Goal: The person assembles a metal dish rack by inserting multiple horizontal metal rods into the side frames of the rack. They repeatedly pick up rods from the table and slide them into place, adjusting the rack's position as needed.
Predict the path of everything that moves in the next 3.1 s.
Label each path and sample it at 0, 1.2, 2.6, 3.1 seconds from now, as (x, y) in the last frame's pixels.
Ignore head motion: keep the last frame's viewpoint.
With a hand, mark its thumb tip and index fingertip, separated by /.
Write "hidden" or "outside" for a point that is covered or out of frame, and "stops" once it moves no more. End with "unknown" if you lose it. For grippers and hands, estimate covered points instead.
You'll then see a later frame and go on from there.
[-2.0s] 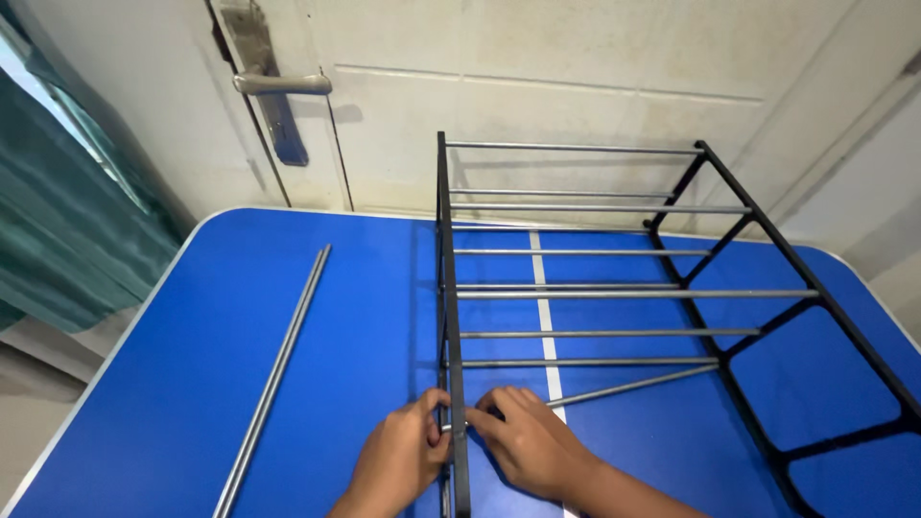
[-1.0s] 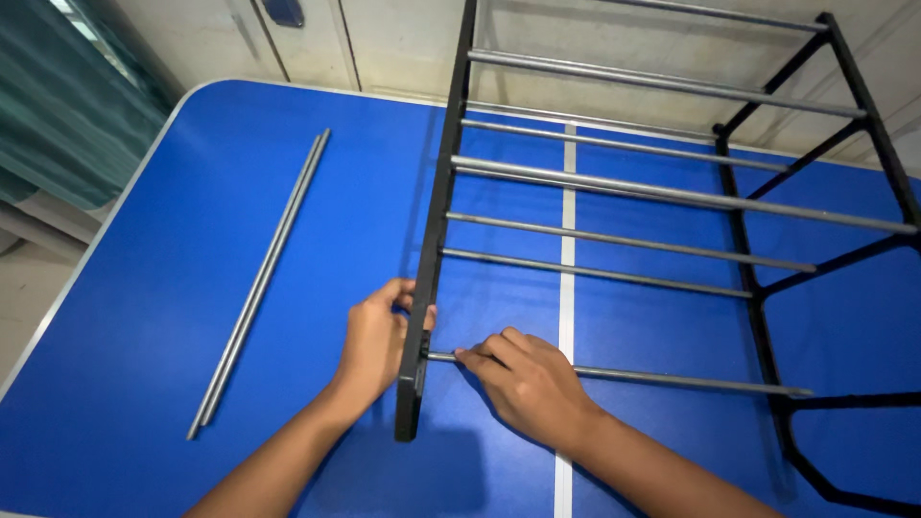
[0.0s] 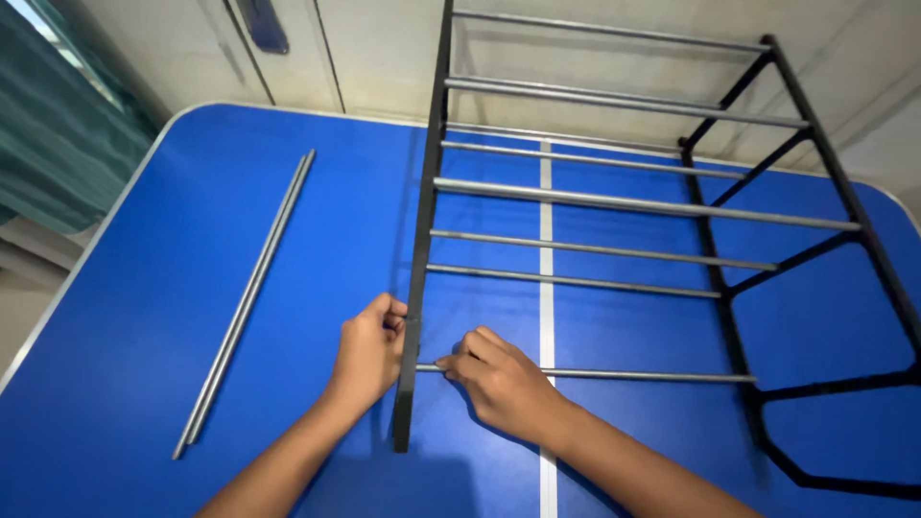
left hand: (415, 322)/(406, 319) (393, 308)/(402, 303) (438, 378)/(435, 361) (446, 379)/(450, 356)
right hand: (453, 377)/(442, 370) (461, 379)/(440, 360) (764, 415)/(750, 391) (770, 408)/(762, 387)

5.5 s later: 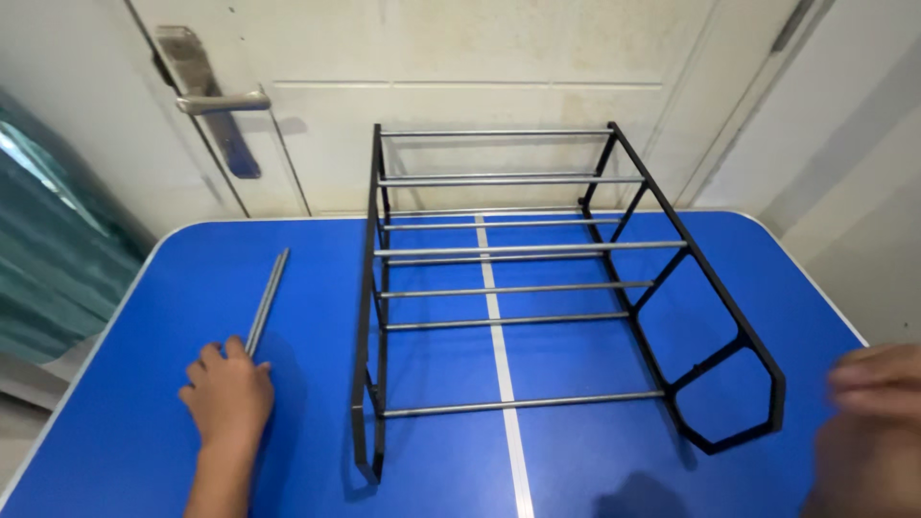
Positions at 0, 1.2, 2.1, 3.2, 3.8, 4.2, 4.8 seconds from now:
black-framed metal rack: (525, 273) (525, 273) (525, 273) (525, 273) (525, 273) (509, 290) (520, 284)
silver metal rod: (252, 357) (278, 372) (253, 382) (418, 381) (484, 379) (522, 392) (504, 404)
left hand: (266, 367)/(235, 347) (286, 364)/(265, 365) (270, 338)/(284, 321) (239, 404)/(314, 360) (348, 419)/(353, 376) (361, 456)/(358, 407) (361, 434)/(363, 413)
right hand: (874, 390)/(860, 384) (530, 329)/(506, 332) (524, 337)/(500, 340) (511, 391)/(491, 379) (464, 399)/(451, 378) (502, 411)/(502, 399) (471, 428)/(461, 413)

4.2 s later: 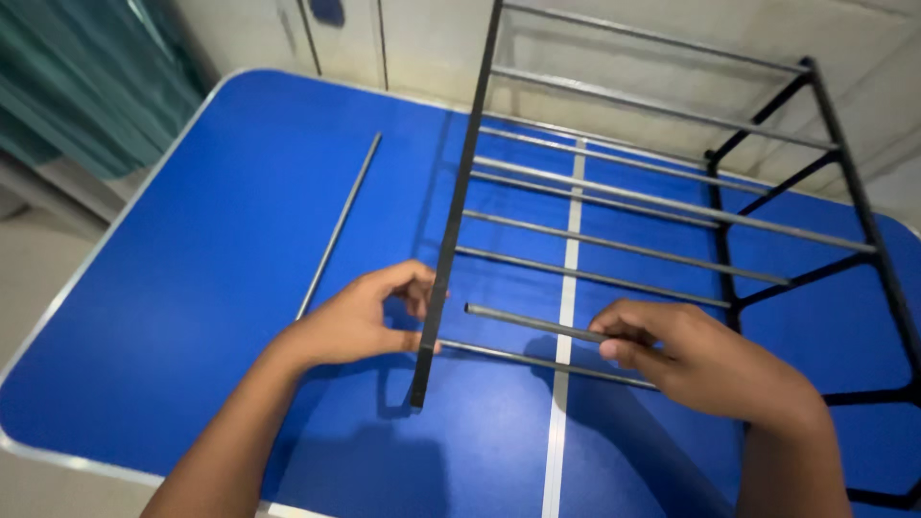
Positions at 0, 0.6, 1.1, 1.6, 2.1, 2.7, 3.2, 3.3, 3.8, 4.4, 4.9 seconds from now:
black-framed metal rack: (626, 223) (635, 220) (635, 222) (630, 224) (632, 226) (623, 232) (626, 234) (625, 235) (624, 237) (624, 234) (645, 230)
silver metal rod: (633, 342) (607, 349) (609, 342) (616, 345) (604, 341) (617, 347) (612, 348) (612, 348) (613, 348) (609, 345) (619, 340)
left hand: (432, 352)/(438, 302) (433, 329)/(439, 310) (437, 331)/(441, 313) (440, 328)/(421, 316) (458, 322)/(461, 313) (448, 316)/(452, 306) (445, 314)/(446, 311) (446, 312)/(445, 312) (446, 311)/(448, 309) (449, 315)/(450, 310) (421, 290)/(426, 256)
right hand: (597, 354)/(595, 340) (559, 361)/(545, 341) (563, 351)/(552, 331) (555, 350)/(544, 331) outside (805, 399)/(804, 378) (805, 404)/(800, 386) (805, 403)/(799, 387) (806, 406)/(796, 388) (798, 405)/(790, 388) (865, 403)/(879, 390)

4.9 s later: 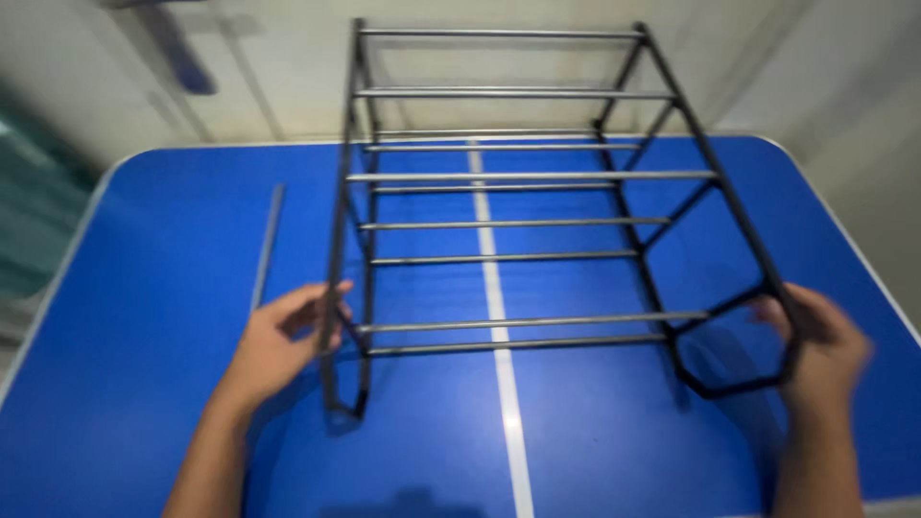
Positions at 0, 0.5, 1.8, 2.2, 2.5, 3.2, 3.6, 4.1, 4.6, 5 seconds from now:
black-framed metal rack: (518, 213) (499, 204) (499, 204) (499, 204) (496, 204) (501, 211) stops
silver metal rod: (258, 295) (257, 292) (454, 274) (477, 276) (536, 275) (543, 273) (562, 281) (528, 284) (509, 289) (509, 291)
left hand: (339, 324)/(339, 290) (258, 292)/(238, 287) (295, 312)/(284, 290) (299, 311)/(274, 308) (334, 326)/(292, 297) (333, 340)/(317, 293) (338, 327)/(318, 287) (339, 312)/(302, 265) (325, 306)/(302, 266) (328, 295)/(323, 279)

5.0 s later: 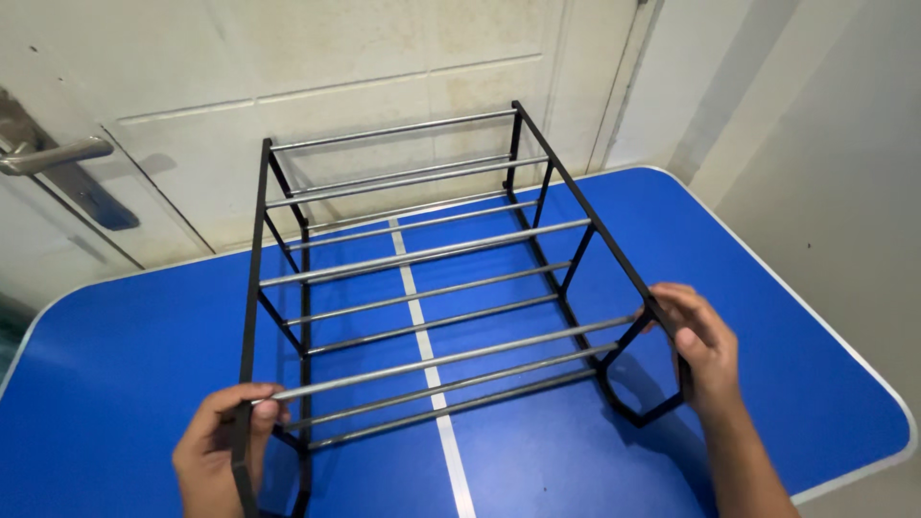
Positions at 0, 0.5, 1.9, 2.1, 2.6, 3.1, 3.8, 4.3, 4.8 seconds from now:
black-framed metal rack: (429, 285) (434, 286) (435, 285) (433, 288) (429, 290) (432, 285) (354, 243) (363, 174) (356, 156)
silver metal rod: (453, 409) (453, 409) (453, 409) (453, 409) (453, 409) (455, 409) (448, 377) (379, 98) (346, 30)
silver metal rod: (449, 386) (449, 386) (449, 386) (449, 386) (449, 386) (454, 384) (402, 232) (331, 21) outside
silver metal rod: (449, 358) (457, 363) (458, 359) (457, 359) (450, 353) (463, 342) (354, 73) outside outside
left hand: (273, 402)/(266, 386) (252, 408)/(250, 398) (263, 402)/(261, 395) (266, 404)/(260, 388) (192, 474)/(184, 456) outside/(407, 514) (366, 439)/(362, 388) (334, 331)/(317, 269) (347, 324)/(312, 266)
right hand: (678, 330)/(655, 293) (687, 331)/(663, 297) (688, 340)/(657, 302) (688, 338)/(658, 303) (595, 418)/(597, 413) (481, 410)/(469, 396) (528, 354)/(500, 365) (449, 172)/(416, 99) (425, 314)/(411, 267)

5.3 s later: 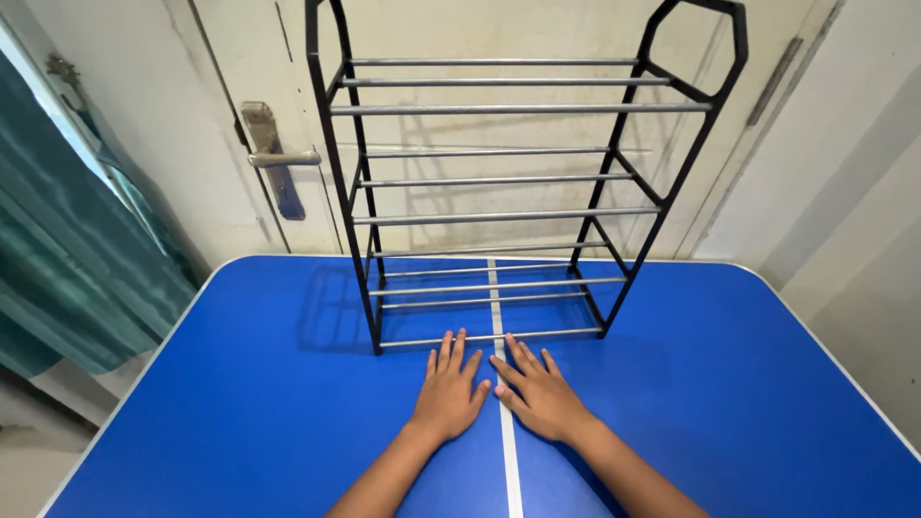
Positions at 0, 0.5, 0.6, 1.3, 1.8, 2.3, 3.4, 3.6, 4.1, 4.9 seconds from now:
black-framed metal rack: (501, 190) (501, 190) (501, 190) (515, 221) (519, 270) (527, 301) stops
silver metal rod: (518, 109) (518, 109) (518, 109) (555, 258) (523, 374) (516, 402) (515, 393) stops
silver metal rod: (505, 82) (505, 82) (505, 82) (553, 160) (536, 315) (531, 377) (526, 370) stops
silver metal rod: (494, 62) (494, 62) (494, 62) (538, 78) (548, 244) (550, 340) (538, 341) (546, 340) (542, 338) (536, 331)
left hand: (488, 383)/(477, 352) (489, 384)/(479, 352) (489, 384)/(479, 352) (515, 385)/(525, 376) (477, 388)/(499, 354) (485, 410)/(487, 403) (415, 264)/(404, 236) (417, 272)/(415, 245) (417, 272)/(421, 250) (416, 273)/(422, 252)
right hand: (497, 392)/(491, 358) (496, 385)/(490, 350) (497, 359)/(491, 322) (523, 297)/(500, 279) (495, 429)/(478, 405) (479, 334)/(467, 315) (445, 353)/(414, 328) (450, 353)/(409, 326) (449, 348)/(436, 333) (439, 340)/(443, 325)

